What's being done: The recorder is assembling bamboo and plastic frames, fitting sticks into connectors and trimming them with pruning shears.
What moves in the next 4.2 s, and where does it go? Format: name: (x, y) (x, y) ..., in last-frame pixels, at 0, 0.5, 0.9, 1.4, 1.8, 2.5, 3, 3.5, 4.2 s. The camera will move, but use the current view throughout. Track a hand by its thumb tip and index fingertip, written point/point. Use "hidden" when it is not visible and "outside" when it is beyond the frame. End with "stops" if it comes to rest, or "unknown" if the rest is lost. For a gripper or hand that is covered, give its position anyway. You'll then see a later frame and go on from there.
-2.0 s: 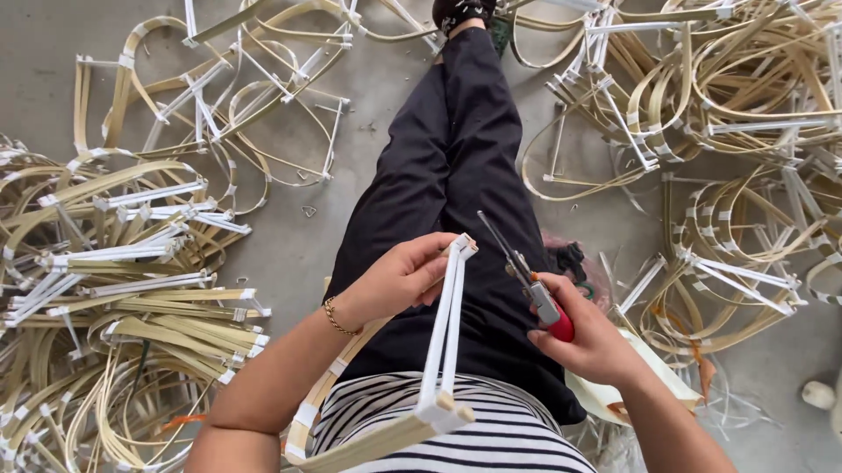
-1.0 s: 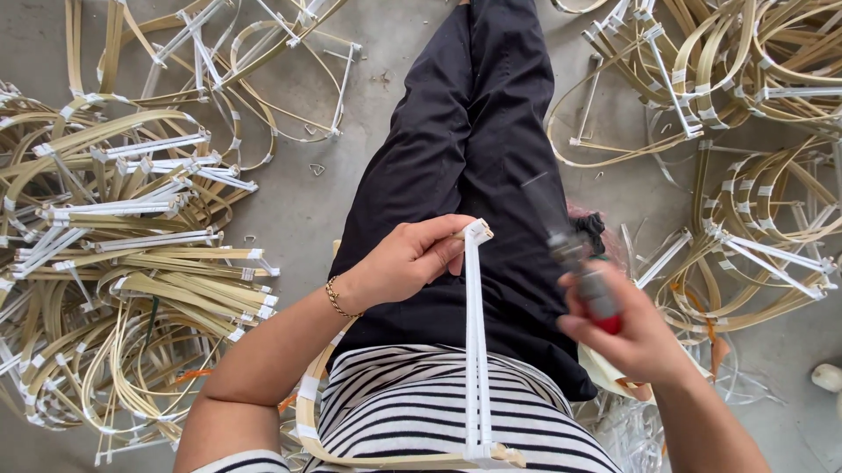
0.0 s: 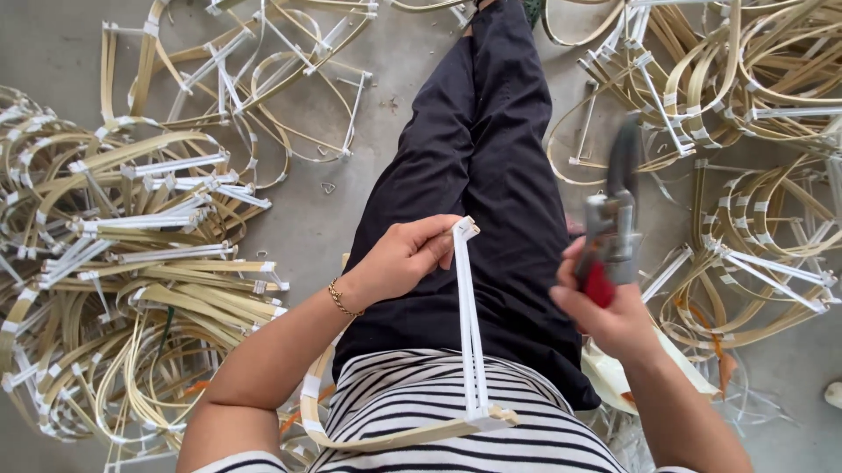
red-handled pruning shears: (608, 236) (528, 279) (523, 279) (508, 271) (526, 228) (517, 179) (559, 248) (526, 281) (526, 276)
U-shaped bamboo frame with white crossbars: (399, 352) (382, 346) (396, 355) (405, 341) (395, 351) (417, 310) (396, 329) (396, 342) (398, 341)
left hand: (452, 243)/(471, 231) (448, 235)/(467, 233) (459, 244)/(476, 243) (456, 240)/(472, 243) (445, 236)/(461, 234) (470, 230)/(485, 217) (448, 221)/(468, 208) (456, 237)/(475, 219) (459, 229)/(478, 224)
right hand: (543, 313)/(545, 288) (532, 335)/(520, 252) (528, 330)/(512, 249) (510, 301)/(505, 254) (517, 269)/(522, 243) (491, 244)/(491, 197) (537, 299)/(537, 248) (528, 314)/(522, 268) (525, 327)/(517, 245)

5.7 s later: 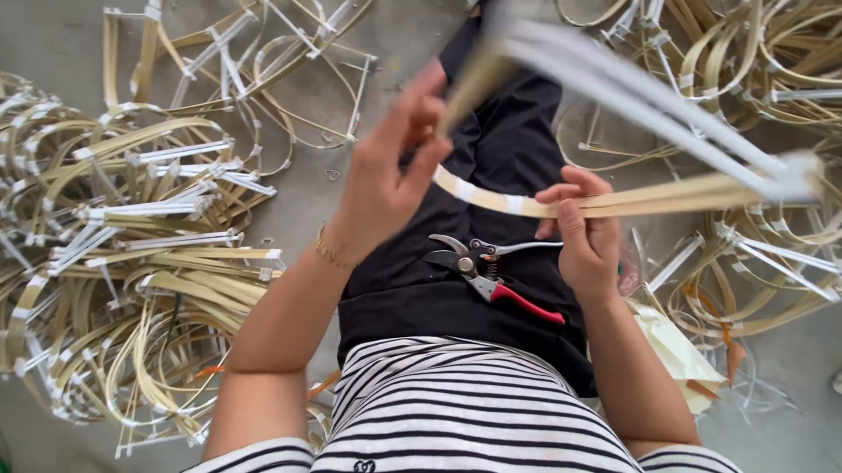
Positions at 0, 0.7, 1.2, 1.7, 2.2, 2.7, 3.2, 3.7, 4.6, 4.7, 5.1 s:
U-shaped bamboo frame with white crossbars: (592, 138) (717, 237) (691, 195) (697, 148) (717, 142) (668, 141) (639, 147) (642, 170) (673, 187) (672, 188) (674, 148)
dark gray cloth with red trim: hidden hidden hidden (593, 239) (627, 230) (594, 200) (546, 183) (551, 173) (561, 184) (597, 155) (577, 155)
left hand: (441, 138)/(431, 70) (463, 233)/(480, 198) (531, 225)/(542, 225) (547, 203)/(555, 205) (553, 210)/(570, 198) (548, 199)/(567, 185) (540, 198)/(551, 188) (545, 195)/(550, 193) (545, 195)/(554, 186) (542, 204)/(561, 188) (537, 198)/(554, 187)
right hand: (563, 201)/(559, 174) (576, 210)/(579, 176) (658, 186)/(653, 173) (597, 247)/(616, 223) (642, 241)/(643, 217) (597, 182)/(600, 166) (542, 186)/(542, 179) (541, 188)/(548, 175) (550, 175)/(561, 159) (592, 142)/(613, 124) (576, 138)/(597, 123)

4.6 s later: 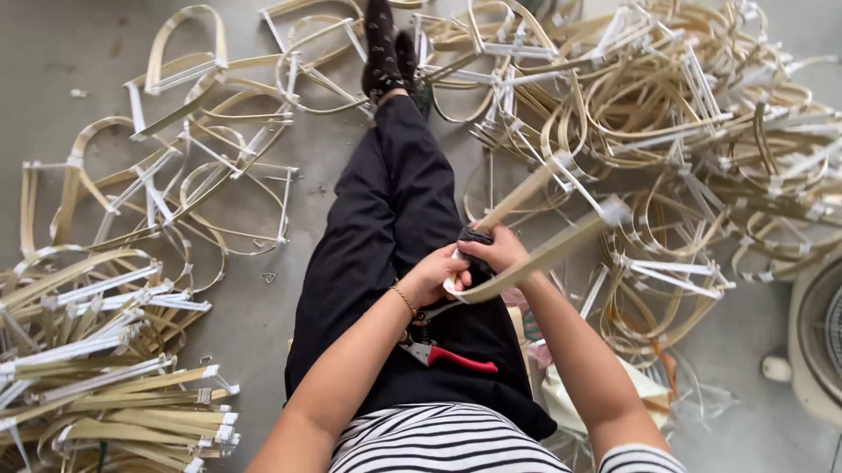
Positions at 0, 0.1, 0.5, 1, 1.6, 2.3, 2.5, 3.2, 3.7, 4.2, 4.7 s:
U-shaped bamboo frame with white crossbars: (533, 230) (524, 234) (507, 221) (497, 231) (551, 229) (495, 212) (487, 215) (141, 158) stops
dark gray cloth with red trim: (475, 250) (495, 222) (482, 227) (507, 190) (502, 195) (494, 202) (511, 217) (518, 295) (524, 300) (530, 306) (530, 306)
left hand: (466, 262)/(473, 253) (465, 269)/(477, 253) (458, 265)/(470, 253) (447, 267)/(462, 253) (438, 262)/(443, 218) (439, 271)/(456, 248) (445, 282)/(458, 264) (367, 228)/(344, 202) (410, 241)/(402, 233) (412, 242)/(400, 241) (419, 261)/(407, 263)
right hand: (464, 244)/(470, 231) (487, 213)/(500, 197) (477, 213)/(492, 199) (494, 186)/(511, 176) (481, 233)/(481, 237) (485, 181)/(517, 158) (490, 182)/(510, 169) (505, 276)/(516, 266) (463, 268)/(462, 250) (459, 280)/(463, 261) (474, 288)/(480, 269)

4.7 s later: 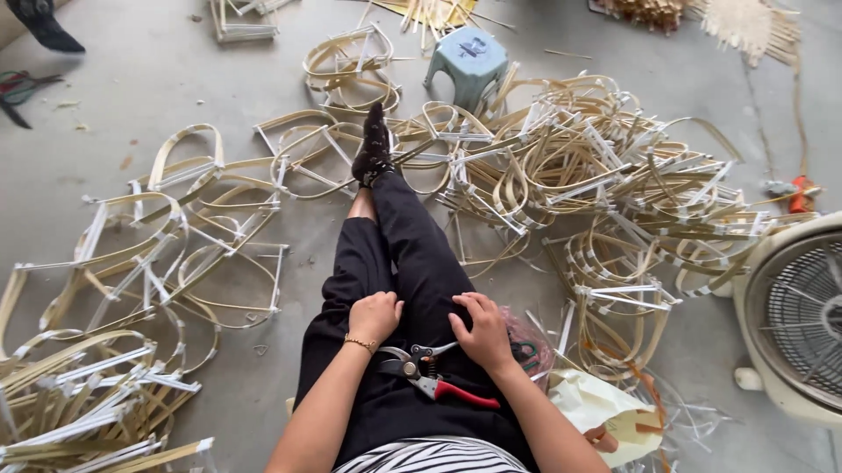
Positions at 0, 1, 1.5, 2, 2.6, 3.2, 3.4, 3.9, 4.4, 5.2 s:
U-shaped bamboo frame with white crossbars: (453, 121) (453, 121) (453, 121) (453, 121) (463, 132) (494, 188) (456, 185) (408, 201) (365, 233) (361, 244)
left hand: (402, 301)/(391, 305) (374, 265)/(360, 245) (377, 269)/(365, 254) (382, 272)/(369, 251) (377, 274)/(363, 258) (377, 268)/(363, 255) (377, 247)/(369, 243) (344, 243)/(362, 242) (352, 252)/(362, 260) (353, 257)/(366, 257)
right hand: (454, 316)/(458, 298) (489, 214)/(500, 198) (490, 222)/(505, 195) (442, 177)/(454, 146) (445, 171)/(444, 163) (498, 221)/(504, 208) (484, 228)/(482, 223) (467, 250)/(494, 201) (403, 310)/(395, 285) (416, 304)/(420, 295)

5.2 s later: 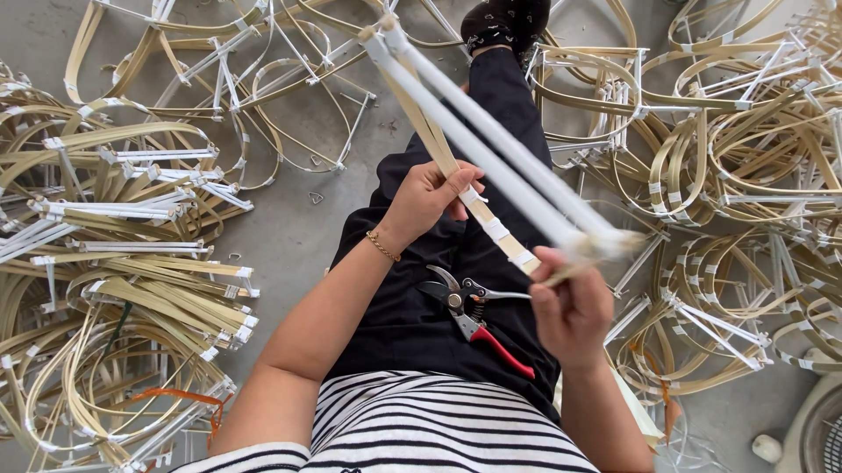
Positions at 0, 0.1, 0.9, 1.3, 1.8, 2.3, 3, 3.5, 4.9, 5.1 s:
U-shaped bamboo frame with white crossbars: (493, 171) (536, 210) (650, 258) (637, 251) (654, 252) (583, 274) (545, 184) (543, 189) (557, 194) (545, 199)
dark gray cloth with red trim: hidden hidden hidden hidden hidden hidden hidden hidden (607, 134) (516, 184)
left hand: (467, 172)/(480, 177) (472, 176)/(481, 182) (499, 241)/(509, 209) (503, 250)/(508, 228) (488, 193)/(511, 189) (518, 274)/(533, 267) (490, 239)/(502, 227) (490, 229)/(506, 221) (489, 238)/(507, 228) (482, 236)/(501, 221)
right hand: (529, 279)/(540, 273) (548, 277)/(565, 248) (600, 240)/(600, 211) (587, 239)/(578, 213) (591, 238)/(588, 207) (569, 248)/(559, 223) (545, 301)/(542, 286) (547, 294)/(546, 287) (602, 130)/(613, 118) (536, 182)/(555, 153)

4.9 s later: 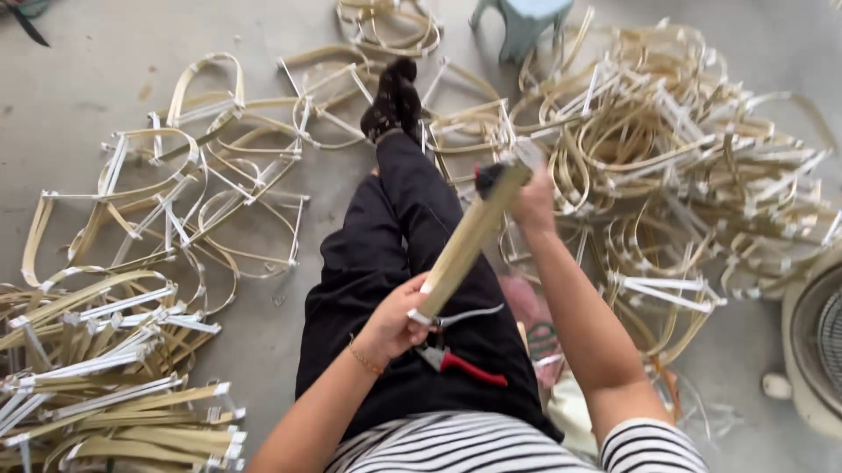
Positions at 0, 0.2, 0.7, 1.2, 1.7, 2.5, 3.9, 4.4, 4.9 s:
U-shaped bamboo frame with white crossbars: (474, 236) (464, 245) (431, 165) (505, 236) (492, 226) (489, 178) (413, 247) (248, 136) (248, 136)
dark gray cloth with red trim: (493, 180) (445, 241) (485, 271) (446, 256) (454, 232) hidden hidden (515, 298) (515, 298)
left hand: (433, 292)/(446, 278) (425, 291)/(439, 274) (364, 227)/(346, 204) (434, 280)/(439, 274) (433, 288)/(444, 274) (360, 215)/(346, 203) (348, 235)/(344, 202) (385, 261)/(357, 226) (388, 256)/(370, 230)
right hand: (486, 178)/(494, 168) (458, 234)/(465, 207) (498, 256)/(456, 248) (430, 253)/(435, 243) (444, 221)/(462, 200) (455, 257)/(468, 208) (474, 267)/(465, 245) (494, 232)/(490, 221) (483, 190)/(478, 158)

